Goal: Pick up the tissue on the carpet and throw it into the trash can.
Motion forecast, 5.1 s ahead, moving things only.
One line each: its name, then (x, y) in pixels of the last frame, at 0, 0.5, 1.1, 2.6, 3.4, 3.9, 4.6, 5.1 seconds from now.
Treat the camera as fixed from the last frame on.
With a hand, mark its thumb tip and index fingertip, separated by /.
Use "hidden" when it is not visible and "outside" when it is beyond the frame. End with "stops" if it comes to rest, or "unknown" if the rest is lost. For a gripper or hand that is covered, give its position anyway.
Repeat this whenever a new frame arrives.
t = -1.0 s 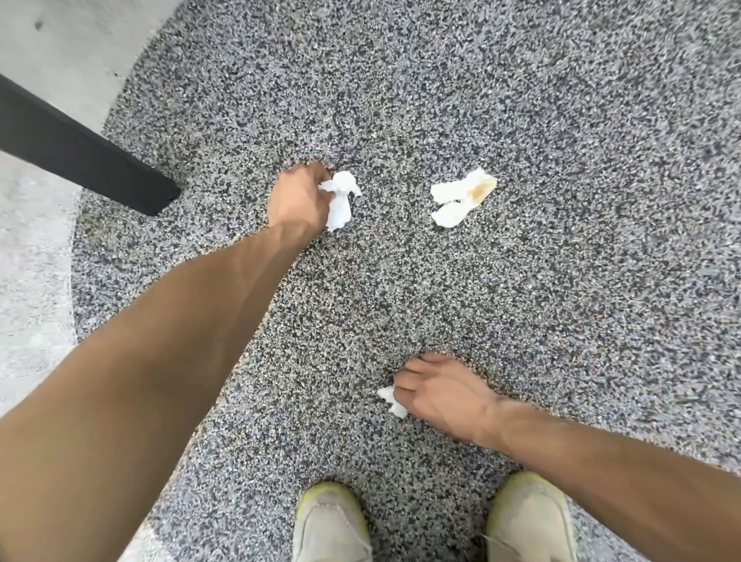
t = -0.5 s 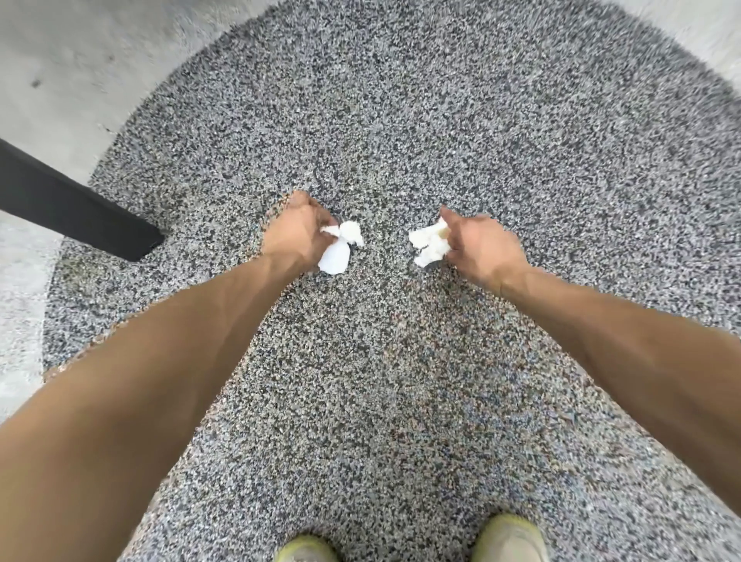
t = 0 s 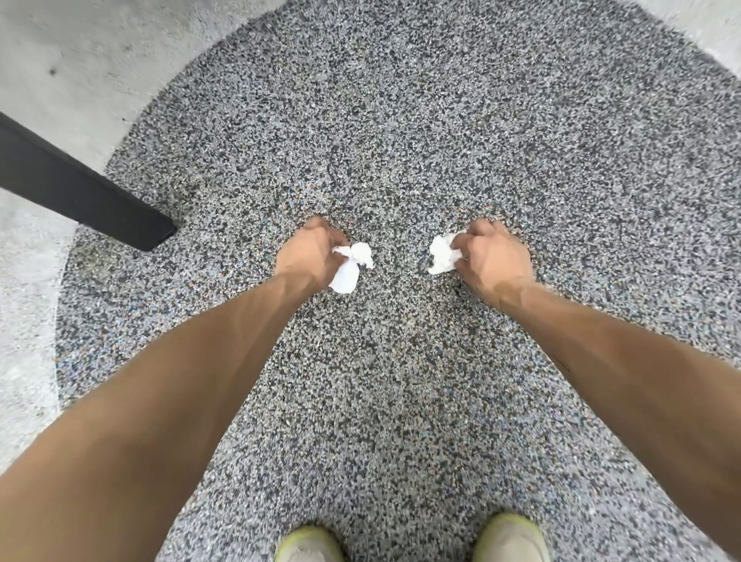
crumpled white tissue: (351, 265) (300, 158) hidden hidden hidden hidden hidden hidden
white tissue with brown stain: (445, 254) (614, 87) hidden hidden hidden hidden hidden hidden
left hand: (342, 255)/(344, 241) (254, 123)/(287, 98) unknown
right hand: (462, 264)/(457, 253) outside unknown

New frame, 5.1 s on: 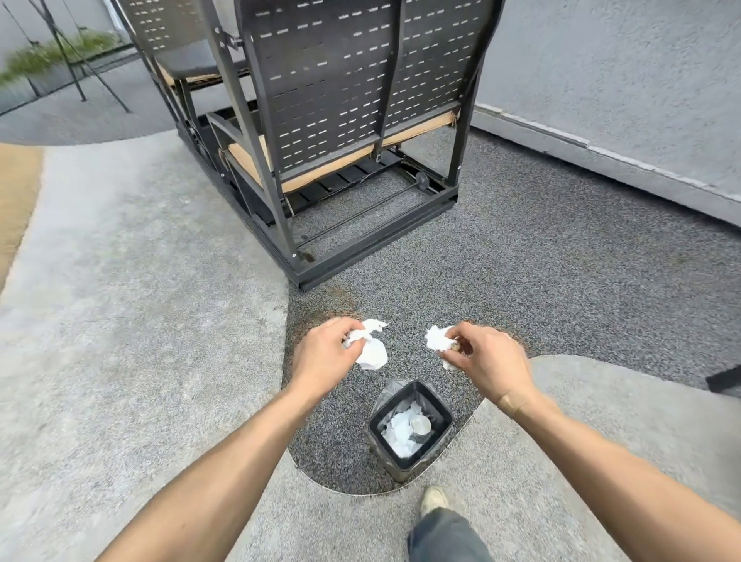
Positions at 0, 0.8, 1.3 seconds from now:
crumpled white tissue: (368, 345) (377, 387) (387, 430)
white tissue with brown stain: (440, 340) (438, 380) (422, 414)
left hand: (364, 337)/(365, 326) (374, 381)/(370, 375) (381, 424)/(376, 421)
right hand: (440, 350)/(446, 335) (445, 382)/(439, 376) (424, 414)/(426, 409)

